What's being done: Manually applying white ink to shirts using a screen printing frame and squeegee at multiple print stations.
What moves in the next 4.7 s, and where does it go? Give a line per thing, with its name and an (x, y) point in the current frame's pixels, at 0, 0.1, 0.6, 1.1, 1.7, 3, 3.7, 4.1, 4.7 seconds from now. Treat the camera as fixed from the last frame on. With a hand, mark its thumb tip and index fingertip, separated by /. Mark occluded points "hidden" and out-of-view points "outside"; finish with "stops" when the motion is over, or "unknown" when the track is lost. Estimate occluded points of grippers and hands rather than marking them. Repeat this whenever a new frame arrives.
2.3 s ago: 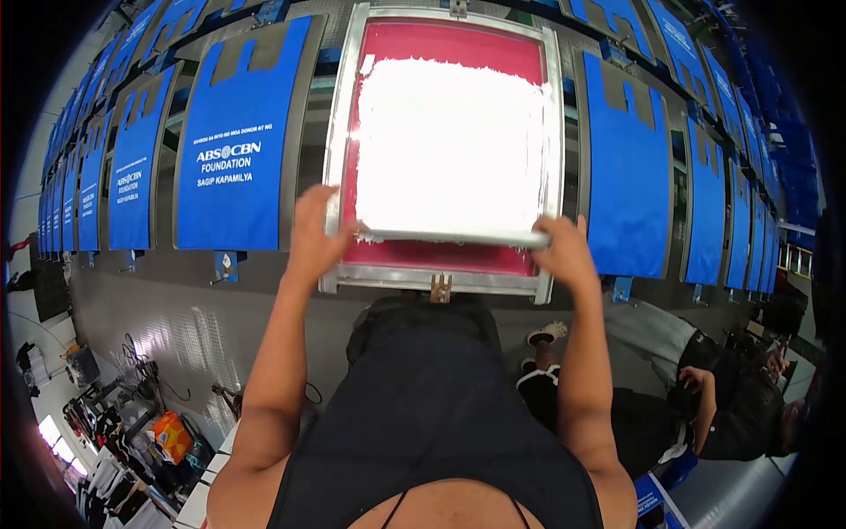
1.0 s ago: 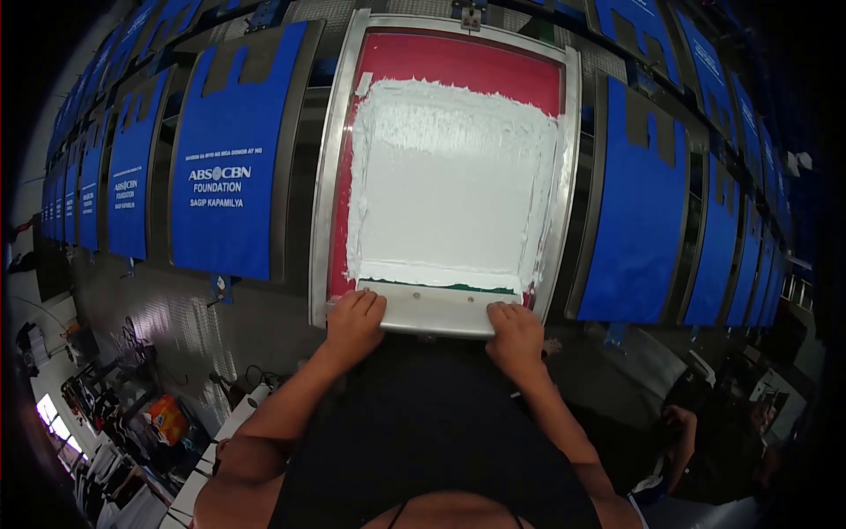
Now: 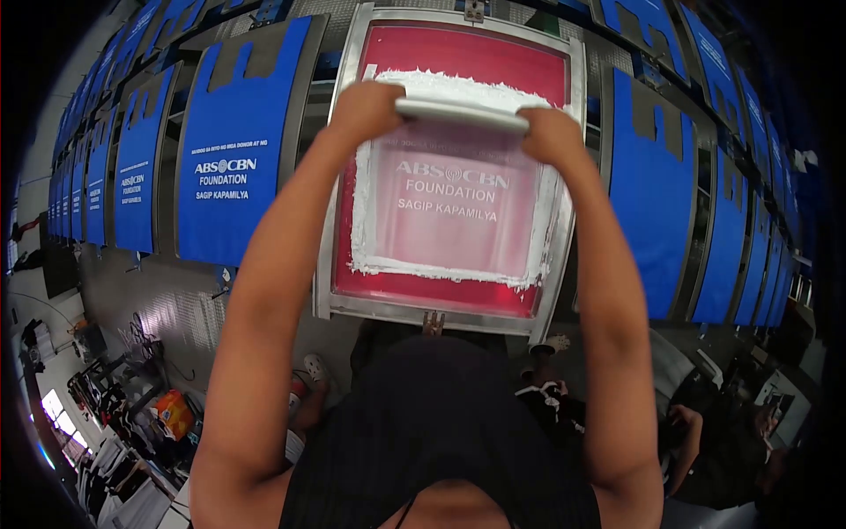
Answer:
aluminum screen printing frame with red mesh: (455, 165) (455, 165) (455, 165) (455, 165) (460, 170) (460, 168) (610, 210) (610, 206) (615, 204)
metal-handled squeegee: (460, 116) (456, 122) (453, 163) (455, 72) (451, 107) (459, 227) (619, 259) (619, 238) (609, 270)
left hand: (402, 117)/(398, 102) (398, 123)/(392, 108) (389, 171)/(389, 157) (403, 231)/(394, 223) (446, 338)/(438, 351) (321, 233)/(320, 218) (531, 252)/(515, 237) (529, 229)/(509, 216) (562, 260)/(543, 235)
right hand: (528, 136)/(520, 120) (529, 145)/(519, 126) (520, 189)/(514, 172) (547, 94)/(529, 78) (509, 123)/(490, 100) (541, 246)/(545, 229) (663, 275)/(663, 264) (663, 259)/(662, 247) (659, 285)/(661, 268)

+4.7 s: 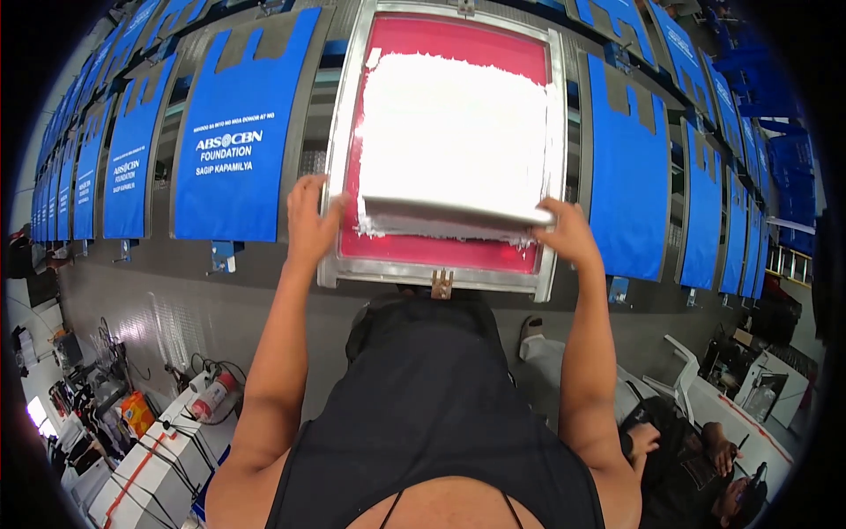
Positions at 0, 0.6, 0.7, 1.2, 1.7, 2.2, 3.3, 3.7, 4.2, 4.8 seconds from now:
metal-handled squeegee: (453, 217) (454, 112) (455, 143) (453, 255) (460, 94) (452, 123) (455, 49) (442, 53) (442, 216) (447, 209)
left hand: (350, 199)/(325, 176) (395, 122)/(402, 102) (393, 154)/(401, 132) (385, 266)/(391, 250) (405, 100)/(404, 84) (393, 128)/(394, 115) (405, 101)/(388, 76) (449, 303)/(446, 312) (455, 303)/(452, 319) (409, 291)/(398, 291)
right hand: (538, 231)/(539, 208) (519, 128)/(514, 118) (515, 160)/(510, 150) (522, 274)/(510, 256) (523, 115)/(516, 101) (517, 145)/(508, 131) (541, 65)/(522, 52) (504, 66)/(487, 52) (503, 235)/(485, 214) (509, 225)/(518, 207)

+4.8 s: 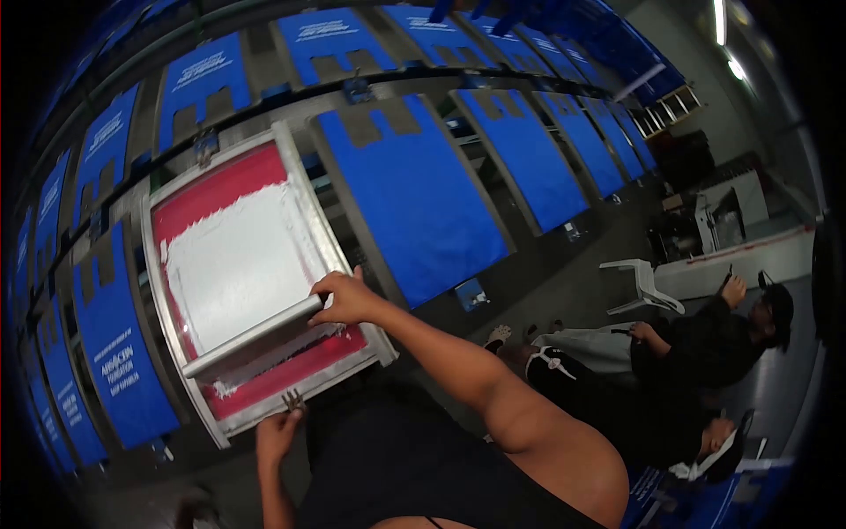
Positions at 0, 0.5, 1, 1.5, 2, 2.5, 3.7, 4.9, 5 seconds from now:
aluminum screen printing frame with red mesh: (258, 278) (264, 267) (415, 212) (418, 203) (423, 210) (417, 201) stops
metal-handled squeegee: (259, 343) (274, 321) (446, 250) (437, 223) (442, 234) (468, 269) (473, 285) (427, 215) (465, 269)
left hand: (293, 415)/(288, 419) (186, 379)/(181, 370) (350, 296)/(333, 293) (347, 273)/(329, 272) (344, 277)/(330, 277) (435, 290)/(425, 269) (439, 318)/(436, 302) (390, 239)/(379, 230) (427, 302)/(426, 284)
right hand: (314, 322)/(318, 300) (333, 293)/(341, 275) (502, 233)/(498, 223) (492, 206)/(486, 198) (494, 214)/(487, 205) (514, 254)/(504, 245) (513, 271)/(502, 261) (481, 200)/(462, 196) (511, 250)/(494, 246)

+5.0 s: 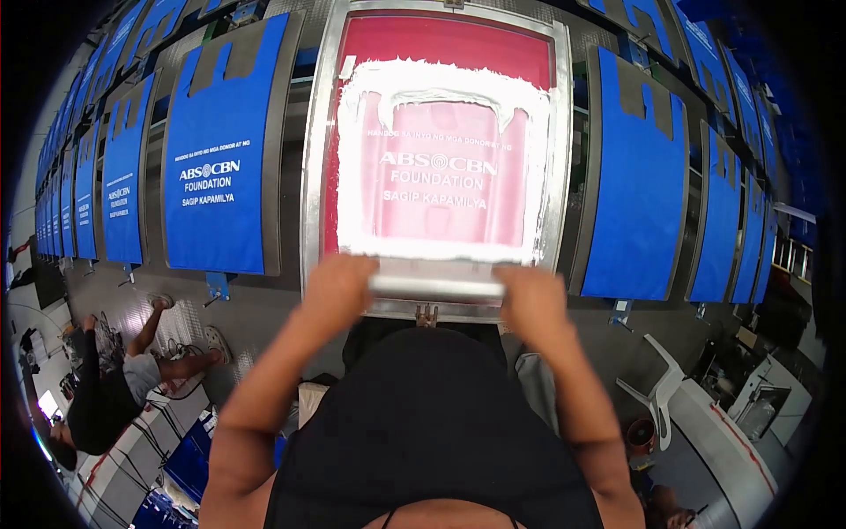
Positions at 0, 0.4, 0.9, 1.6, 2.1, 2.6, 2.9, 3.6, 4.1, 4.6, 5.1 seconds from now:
aluminum screen printing frame with red mesh: (442, 155) (442, 155) (442, 155) (431, 162) (440, 161) (446, 158) (559, 183) (629, 207) (631, 208) (638, 202) (638, 202)
metal-handled squeegee: (435, 279) (450, 118) (444, 59) (425, 227) (436, 258) (441, 208) (565, 243) (632, 237) (630, 248) (656, 257) (644, 254)
left hand: (363, 287)/(373, 267) (388, 124)/(385, 106) (410, 304)/(389, 305) (437, 336)/(431, 351) (428, 315)/(420, 330) (301, 214)/(295, 202) (415, 235)/(399, 215) (547, 232)/(526, 215) (547, 234)/(527, 217) (620, 252)/(625, 240) (603, 261)/(612, 245)
right hand: (514, 295)/(499, 275) (520, 134)/(513, 123) (535, 78)/(516, 61) (492, 243)/(468, 211) (522, 281)/(528, 255) (515, 224)/(524, 218) (631, 267)/(633, 253) (678, 257)/(678, 246) (674, 265)/(674, 251) (683, 272)/(679, 260) (674, 264)/(673, 252)

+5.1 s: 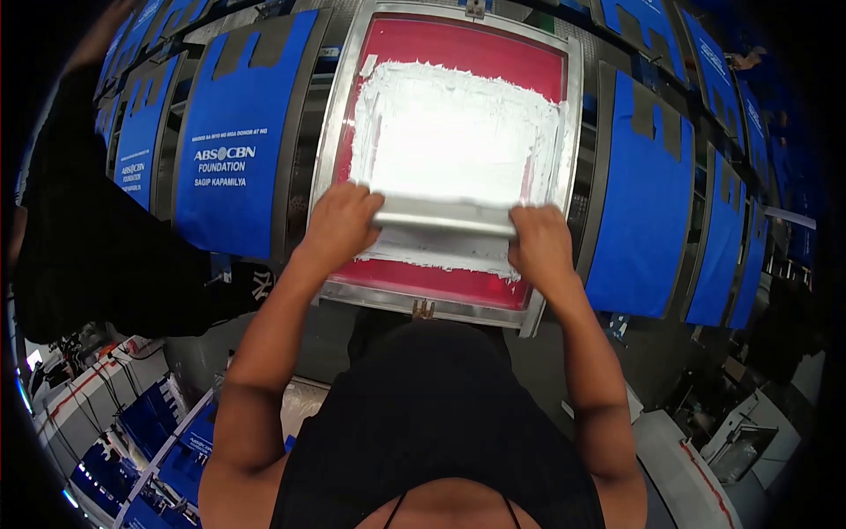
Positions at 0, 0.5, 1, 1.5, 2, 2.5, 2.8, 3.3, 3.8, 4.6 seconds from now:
aluminum screen printing frame with red mesh: (451, 159) (451, 159) (451, 159) (451, 159) (451, 159) (451, 159) (442, 160) (435, 160) (436, 164) (564, 188)
metal-handled squeegee: (444, 217) (439, 290) (448, 193) (462, 105) (445, 209) (448, 55) (442, 67) (425, 201) (424, 254) (562, 252)
left hand: (369, 225)/(377, 206) (376, 293)/(383, 278) (373, 197)/(381, 172) (399, 103)/(401, 82) (376, 209)/(385, 195) (385, 112)/(368, 78) (424, 325)/(426, 337) (428, 320)/(421, 339) (418, 309)/(409, 327) (424, 229)/(410, 209)
right hand: (523, 236)/(516, 219) (500, 309)/(493, 291) (527, 221)/(515, 194) (532, 129)/(521, 108) (514, 236)/(505, 212) (546, 85)/(528, 72) (522, 82)/(503, 66) (489, 226)/(468, 193) (509, 278)/(515, 257) (622, 280)/(628, 266)

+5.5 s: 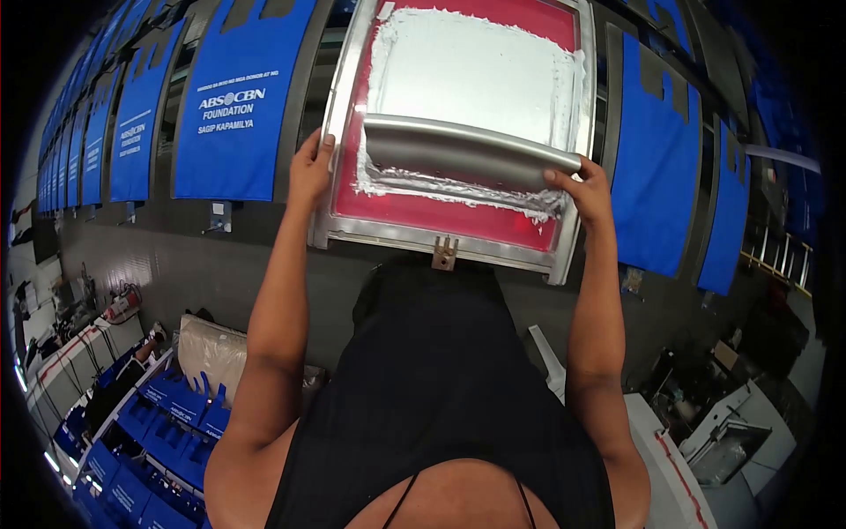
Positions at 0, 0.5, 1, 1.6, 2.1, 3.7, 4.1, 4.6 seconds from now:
metal-handled squeegee: (468, 148) (474, 153) (464, 209) (466, 152) (459, 235) (469, 133) (479, 16) (470, 19)
left hand: (334, 137)/(326, 130) (338, 140)/(332, 133) (389, 203)/(397, 178) (392, 157)/(399, 136) (394, 237)/(403, 222) (401, 146)/(406, 127) outside (449, 275)/(444, 289)
right hand: (547, 174)/(553, 162) (549, 179)/(555, 163) (542, 238)/(533, 218) (545, 180)/(536, 162) (525, 259)/(518, 239) (540, 167)/(533, 152) (569, 44)/(553, 27) (526, 32)/(509, 16)

